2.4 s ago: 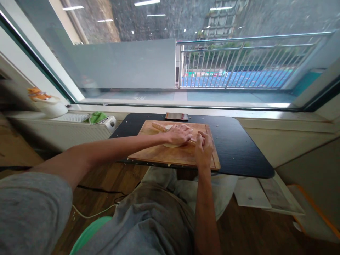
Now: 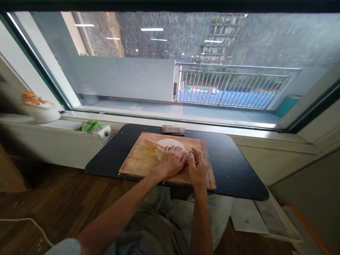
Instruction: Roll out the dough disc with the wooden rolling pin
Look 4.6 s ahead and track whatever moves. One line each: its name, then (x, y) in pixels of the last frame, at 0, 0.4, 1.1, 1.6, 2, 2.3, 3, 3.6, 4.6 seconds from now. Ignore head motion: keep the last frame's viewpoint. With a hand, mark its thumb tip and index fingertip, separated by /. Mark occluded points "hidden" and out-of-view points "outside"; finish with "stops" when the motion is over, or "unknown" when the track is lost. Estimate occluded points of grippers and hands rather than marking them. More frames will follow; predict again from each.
wooden rolling pin: (170, 152) (168, 151) (169, 152) (167, 154) (169, 153) (168, 154) (166, 158) (166, 158) (168, 154)
left hand: (188, 155)/(185, 154) (185, 157)/(184, 154) (155, 141)/(159, 140) (150, 147)/(153, 141) (155, 144)/(158, 140) (153, 148)/(156, 145) (152, 150)/(156, 149) (152, 149)/(156, 146) (159, 142)/(163, 142)
right hand: (191, 152)/(190, 148) (185, 154)/(183, 151) (185, 155)/(181, 152) (185, 154)/(181, 154) (185, 155)/(182, 152) (184, 156)/(181, 157) (181, 162)/(180, 164) (182, 163)/(181, 166) (178, 159)/(174, 154)

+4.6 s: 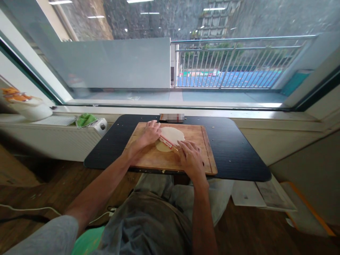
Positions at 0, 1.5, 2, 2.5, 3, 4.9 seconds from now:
wooden rolling pin: (167, 143) (164, 145) (169, 140) (168, 138) (167, 141) (155, 143)
right hand: (178, 147)/(173, 142) (179, 148)/(171, 148) (191, 131)/(187, 131) (190, 129)/(187, 128) (187, 138)/(186, 133) (157, 158)/(154, 144)

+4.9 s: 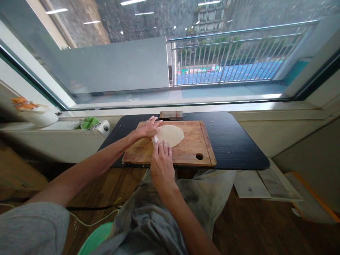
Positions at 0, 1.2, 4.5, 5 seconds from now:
wooden rolling pin: (156, 140) (161, 152) (167, 137) (166, 136)
right hand: (158, 154)/(155, 141) (172, 143)/(172, 140) (180, 133)/(178, 131) (169, 128)/(170, 127)

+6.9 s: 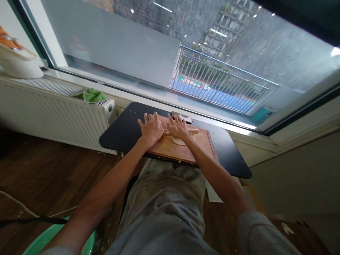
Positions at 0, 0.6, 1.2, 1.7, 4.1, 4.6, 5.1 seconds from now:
wooden rolling pin: (171, 132) (174, 132) (175, 133) (200, 129) (180, 136) (182, 141) (180, 136)
left hand: (159, 122)/(156, 113) (168, 123)/(166, 117) (167, 121)/(166, 119) (173, 122)/(173, 121) (170, 130)/(168, 130) (171, 136)/(168, 133) (170, 127)/(168, 124)
right hand: (168, 122)/(169, 114) (169, 122)/(170, 114) (180, 132)/(179, 129) (209, 135)/(210, 136) (195, 136)/(190, 132) (197, 142)/(194, 137) (192, 133)/(189, 127)

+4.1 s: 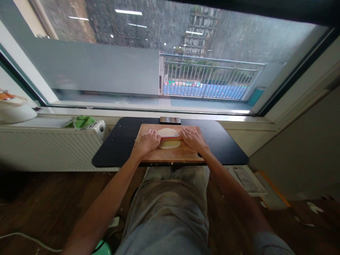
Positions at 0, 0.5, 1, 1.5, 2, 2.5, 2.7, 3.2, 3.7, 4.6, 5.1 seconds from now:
wooden rolling pin: (170, 139) (172, 143) (170, 139) (172, 142) (171, 142) (171, 140) (172, 142) (173, 145) (173, 145) (168, 141) (168, 146)
right hand: (183, 135)/(180, 133) (186, 141)/(184, 136) (182, 133)/(178, 127) (184, 139)/(183, 139) (184, 139)/(183, 137) (184, 136)/(182, 134) (185, 138)/(184, 138) (186, 141)/(186, 137) (186, 141)/(184, 137) (170, 135)/(166, 126) (173, 141)/(172, 131)

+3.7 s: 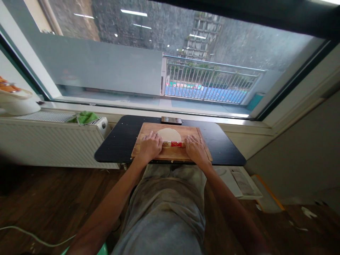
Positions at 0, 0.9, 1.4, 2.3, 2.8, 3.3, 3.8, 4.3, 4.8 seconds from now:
wooden rolling pin: (173, 145) (168, 141) (169, 145) (168, 142) (169, 142) (171, 142) (176, 145) (181, 148) (170, 138)
left hand: (161, 138)/(160, 137) (161, 137)/(160, 136) (162, 140)/(160, 134) (160, 137)/(158, 136) (163, 141)/(161, 136) (167, 149)/(165, 138) (179, 159)/(177, 145) (189, 172)/(184, 152) (161, 140)/(165, 139)
right hand: (186, 141)/(184, 137) (171, 135)/(167, 126) (174, 140)/(173, 130) (170, 133)/(166, 125) (171, 135)/(166, 126) (171, 135)/(167, 128) (171, 133)/(170, 124) (167, 132)/(166, 125) (166, 135)/(160, 128)

